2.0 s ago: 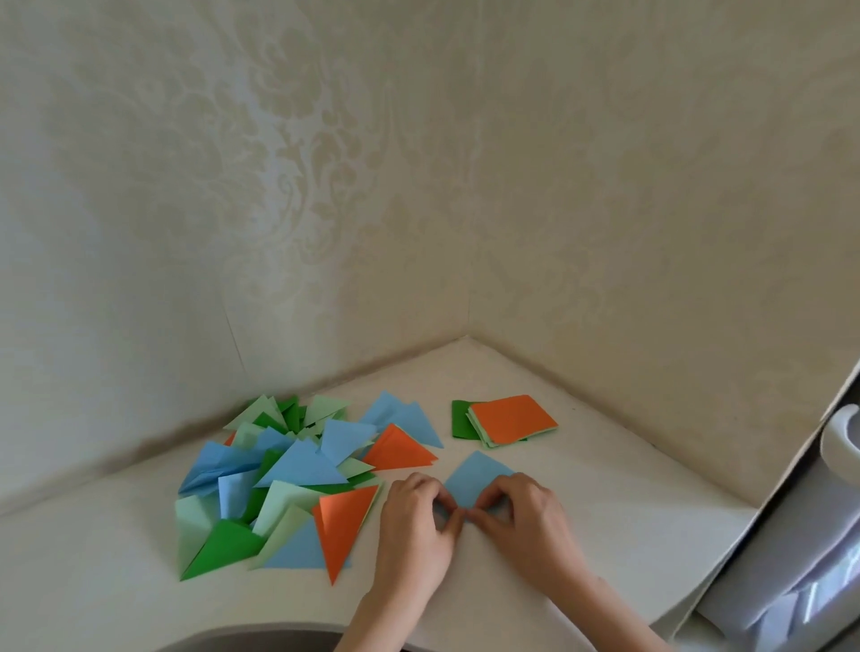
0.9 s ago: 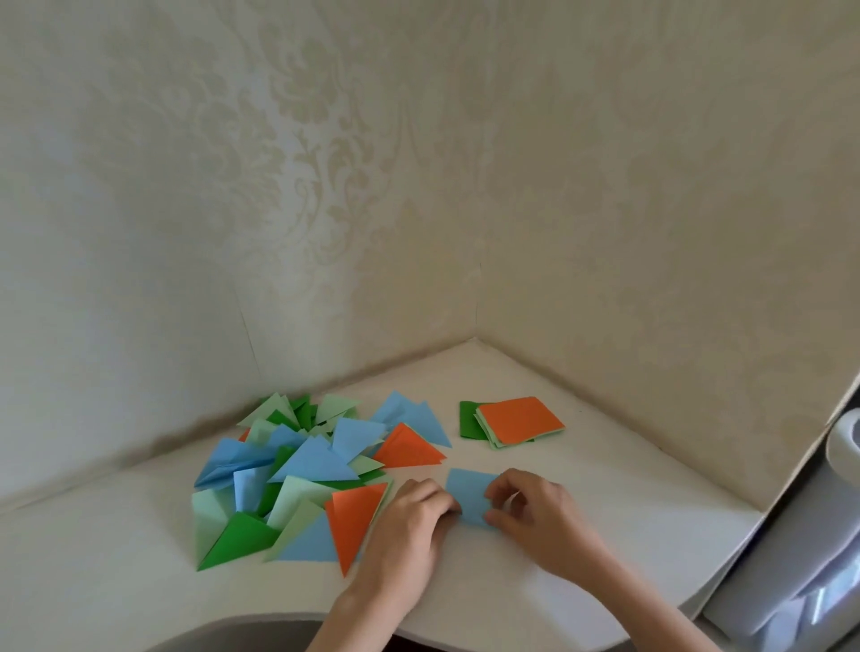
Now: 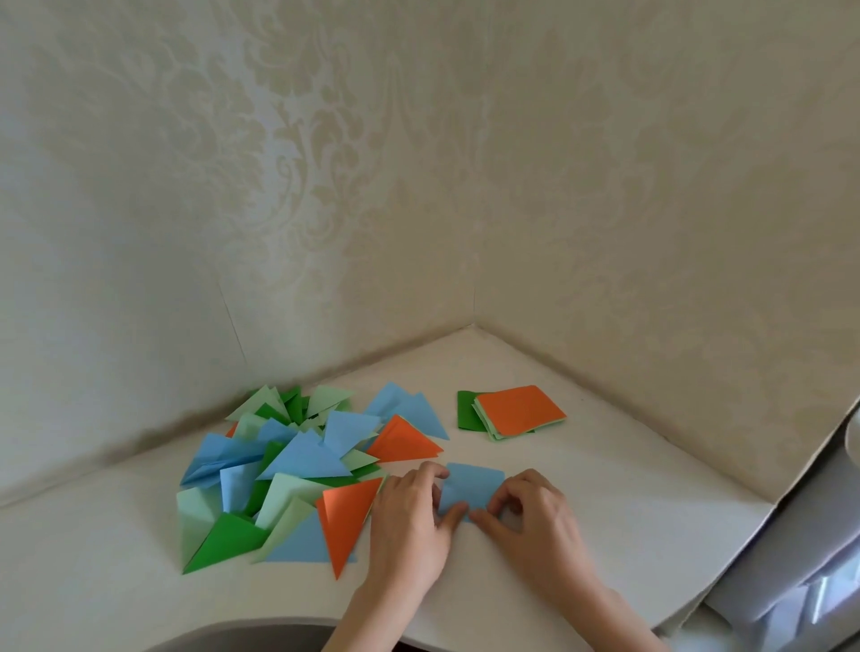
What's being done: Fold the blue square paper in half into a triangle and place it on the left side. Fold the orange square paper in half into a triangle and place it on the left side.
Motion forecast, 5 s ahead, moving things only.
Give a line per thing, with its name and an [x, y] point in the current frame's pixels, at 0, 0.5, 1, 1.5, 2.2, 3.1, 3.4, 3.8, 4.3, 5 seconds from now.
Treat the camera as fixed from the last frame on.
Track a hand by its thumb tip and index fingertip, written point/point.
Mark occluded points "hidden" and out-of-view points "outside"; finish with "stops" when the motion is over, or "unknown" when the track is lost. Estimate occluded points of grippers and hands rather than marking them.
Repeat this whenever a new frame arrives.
blue paper square: [470, 488] [471, 495] [471, 500] [456, 505] [458, 501] [462, 498] [421, 458] [416, 448] [423, 453] [411, 458]
orange paper square: [520, 410] [520, 410] [520, 410] [520, 410] [520, 410] [520, 410] [514, 407] [515, 405] [511, 404] [485, 477]
left hand: [467, 502]/[452, 476] [435, 498]/[456, 500] [493, 520]/[466, 501] [441, 505]/[442, 500] [429, 503]/[428, 495] [441, 479]/[450, 458] [401, 432]/[407, 430] [396, 434]/[407, 432] [413, 462]/[421, 448] [474, 517]/[472, 514]
right hand: [471, 516]/[493, 515] [493, 513]/[483, 471] [490, 511]/[484, 501] [470, 505]/[476, 500] [477, 507]/[487, 489] [502, 484]/[500, 477] [511, 430]/[514, 408] [504, 423]/[503, 418] [520, 431]/[526, 426] [480, 515]/[481, 515]

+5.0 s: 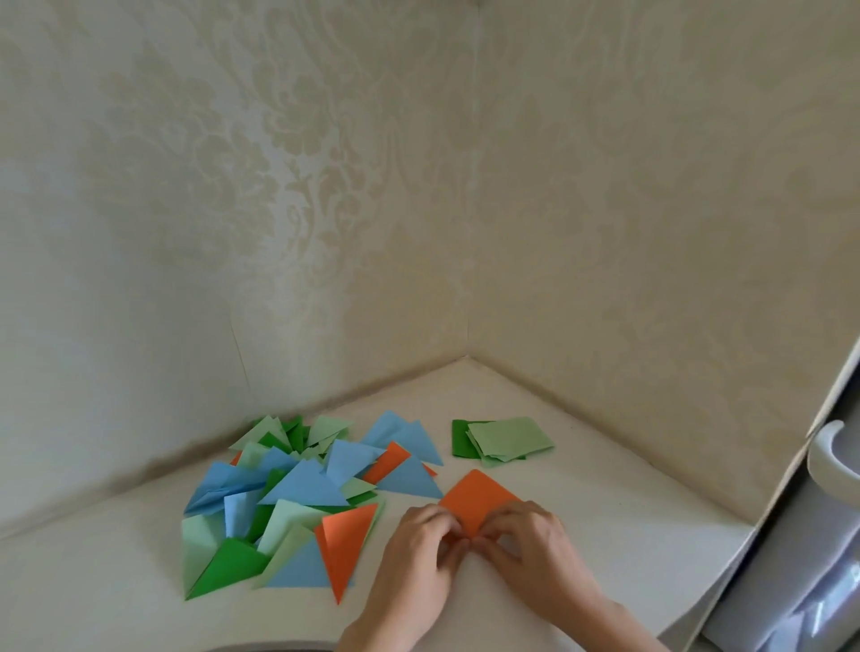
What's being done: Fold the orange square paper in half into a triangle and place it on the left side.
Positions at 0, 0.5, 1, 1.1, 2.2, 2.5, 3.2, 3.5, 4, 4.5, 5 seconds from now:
orange paper square: [477, 501] [475, 502] [471, 505] [469, 507] [473, 512] [475, 517] [477, 538] [489, 543] [463, 532] [461, 526] [456, 532]
left hand: [468, 541]/[466, 538] [467, 542]/[476, 525] [456, 542]/[467, 519] [451, 548]/[468, 514] [469, 530]/[466, 515] [456, 525]/[457, 507] [465, 515]/[466, 501] [511, 586]/[473, 567] [444, 544]/[450, 541] [463, 540]/[453, 509] [422, 541]/[434, 529]
right hand: [472, 538]/[474, 540] [459, 542]/[484, 531] [467, 544]/[474, 534] [462, 541]/[475, 533] [474, 537]/[492, 549] [470, 543]/[483, 511] [497, 521]/[493, 519] [504, 513]/[505, 502] [478, 528]/[481, 524] [461, 525]/[487, 525] [495, 532]/[491, 519]

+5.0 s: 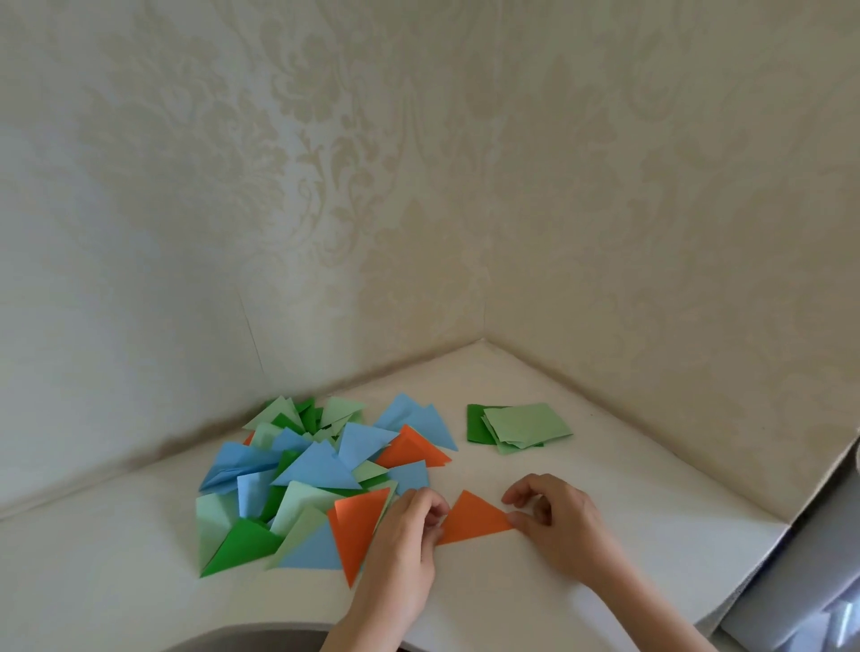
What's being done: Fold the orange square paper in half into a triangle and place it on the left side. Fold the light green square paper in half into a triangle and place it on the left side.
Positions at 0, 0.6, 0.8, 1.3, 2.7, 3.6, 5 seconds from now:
orange paper square: [470, 519] [489, 525] [484, 522] [430, 464] [431, 475] stops
light green paper square: [528, 425] [528, 425] [528, 425] [521, 418] [513, 494] [504, 499] [493, 508]
left hand: [435, 527]/[448, 516] [459, 516]/[460, 487] [457, 508]/[460, 486] [414, 451]/[416, 446] [492, 522]/[488, 526] [483, 516]/[489, 509] [484, 518]/[472, 496]
right hand: [510, 520]/[506, 507] [513, 518]/[509, 515] [504, 516]/[504, 500] [501, 439]/[508, 421] [502, 520]/[512, 533] [512, 501]/[512, 507] [484, 533]/[513, 536]

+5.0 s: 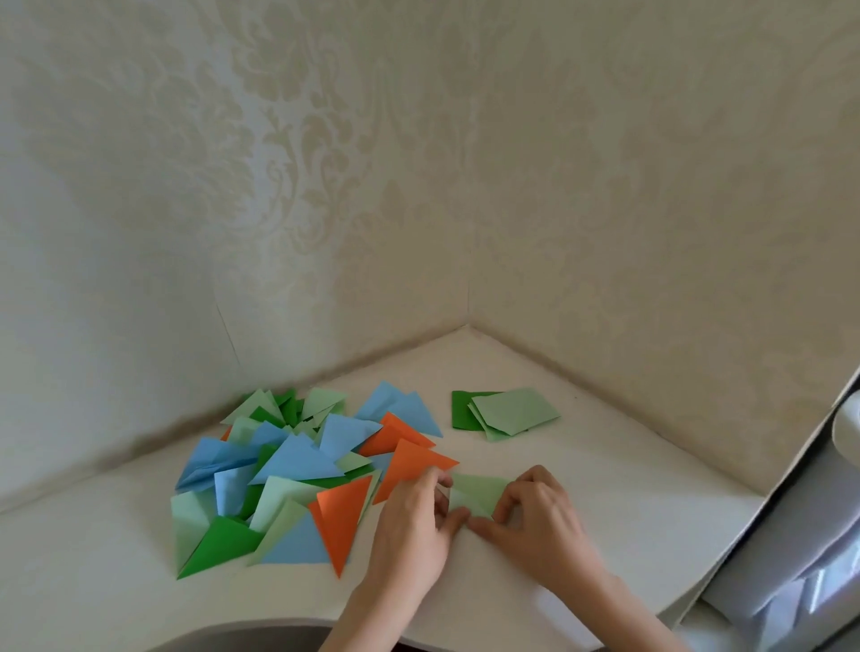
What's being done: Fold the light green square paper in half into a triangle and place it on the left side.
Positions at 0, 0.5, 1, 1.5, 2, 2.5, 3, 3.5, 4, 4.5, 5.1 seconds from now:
light green paper square: [478, 495] [479, 503] [477, 520] [472, 511] [470, 512] [479, 513] [451, 480] [435, 460] [431, 460] stops
light green paper square: [515, 410] [515, 410] [515, 410] [515, 410] [515, 410] [515, 410] [511, 410] [508, 408] [518, 444] [500, 485] [499, 488]
left hand: [469, 504]/[457, 483] [449, 508]/[467, 505] [496, 520]/[482, 494] [462, 516]/[445, 517] [454, 514]/[441, 509] [450, 517]/[471, 509] [451, 490]/[455, 476] [440, 468]/[440, 469] [479, 484]/[483, 463] [481, 519]/[484, 518] [485, 517]/[485, 514]
right hand: [469, 520]/[499, 521] [511, 515]/[493, 468] [497, 509]/[483, 507] [485, 514]/[493, 513] [479, 520]/[487, 500] [503, 520]/[496, 502] [510, 436]/[511, 422] [510, 425]/[510, 428] [517, 465]/[528, 469] [487, 527]/[498, 531] [493, 531]/[495, 507]

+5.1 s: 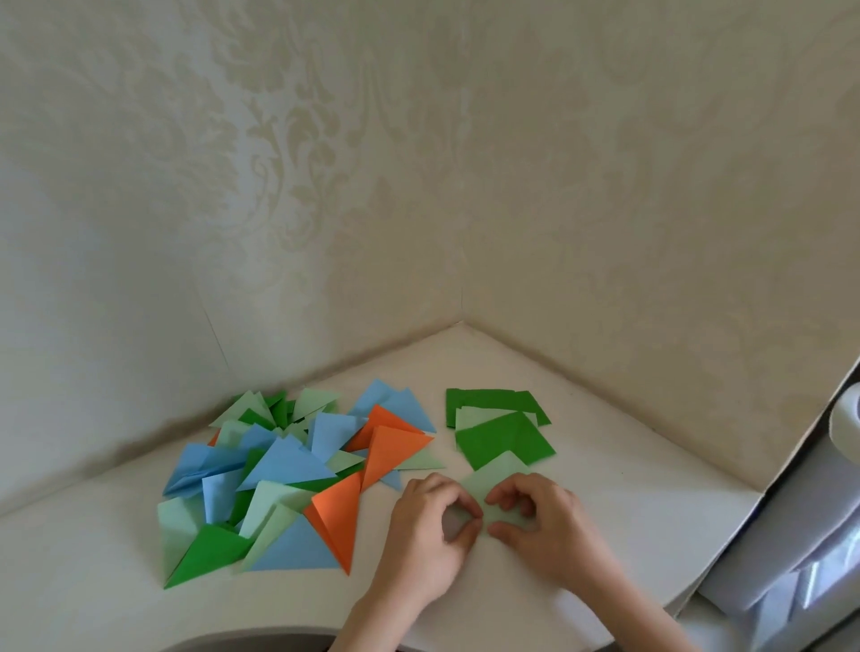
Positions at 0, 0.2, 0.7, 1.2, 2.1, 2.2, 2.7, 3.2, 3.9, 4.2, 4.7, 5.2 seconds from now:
light green paper square: [494, 488] [493, 491] [495, 496] [487, 492] [486, 486] [486, 484] [484, 495] [485, 507] [452, 507] [457, 506] [456, 511] [458, 501]
left hand: [480, 518]/[480, 515] [477, 520]/[482, 520] [479, 526]/[481, 520] [483, 544]/[479, 506] [477, 495]/[464, 487] [485, 500]/[462, 487] [445, 497]/[456, 497] [499, 547]/[468, 539] [442, 521]/[425, 526] [445, 511]/[422, 526] [413, 522]/[416, 517] [493, 538]/[492, 506]
right hand: [489, 532]/[490, 508] [503, 532]/[497, 511] [505, 525]/[511, 505] [493, 514]/[492, 521] [484, 520]/[504, 529] [484, 520]/[506, 527] [498, 521]/[498, 478] [503, 516]/[482, 509] [465, 500]/[489, 509] [460, 504]/[489, 502] [492, 506]/[500, 504] [490, 506]/[509, 502]

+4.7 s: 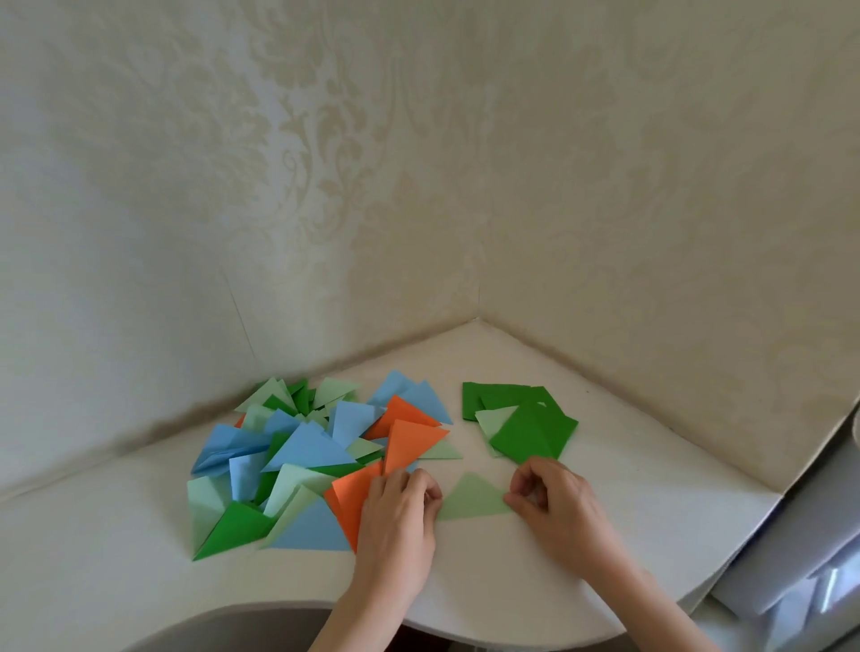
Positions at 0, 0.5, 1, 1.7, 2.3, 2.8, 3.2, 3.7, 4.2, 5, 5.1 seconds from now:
light green paper square: [473, 499] [477, 488] [452, 476] [422, 463] [422, 463] [422, 463] [422, 463] [422, 463] [422, 463] hidden hidden
dark green paper square: [533, 434] [533, 434] [533, 436] [507, 453] [495, 476] [493, 474] [491, 476] [487, 486] [493, 486] [486, 483] [484, 484]
left hand: [429, 510]/[433, 504] [509, 527]/[508, 496] [456, 481]/[450, 466] [486, 492]/[491, 454] [486, 512]/[488, 508] [499, 520]/[485, 495] [497, 516]/[482, 510] [457, 528]/[481, 486] [487, 514]/[486, 483] [460, 487]/[460, 472] [446, 484]/[453, 472]
right hand: [507, 497]/[516, 495] [506, 497]/[525, 493] [517, 466]/[536, 431] [519, 474]/[518, 475] [521, 510]/[520, 509] [507, 502]/[506, 502] [493, 516]/[488, 509] [506, 518]/[497, 515] [482, 527]/[492, 511] [485, 504]/[507, 513] [487, 505]/[509, 500]

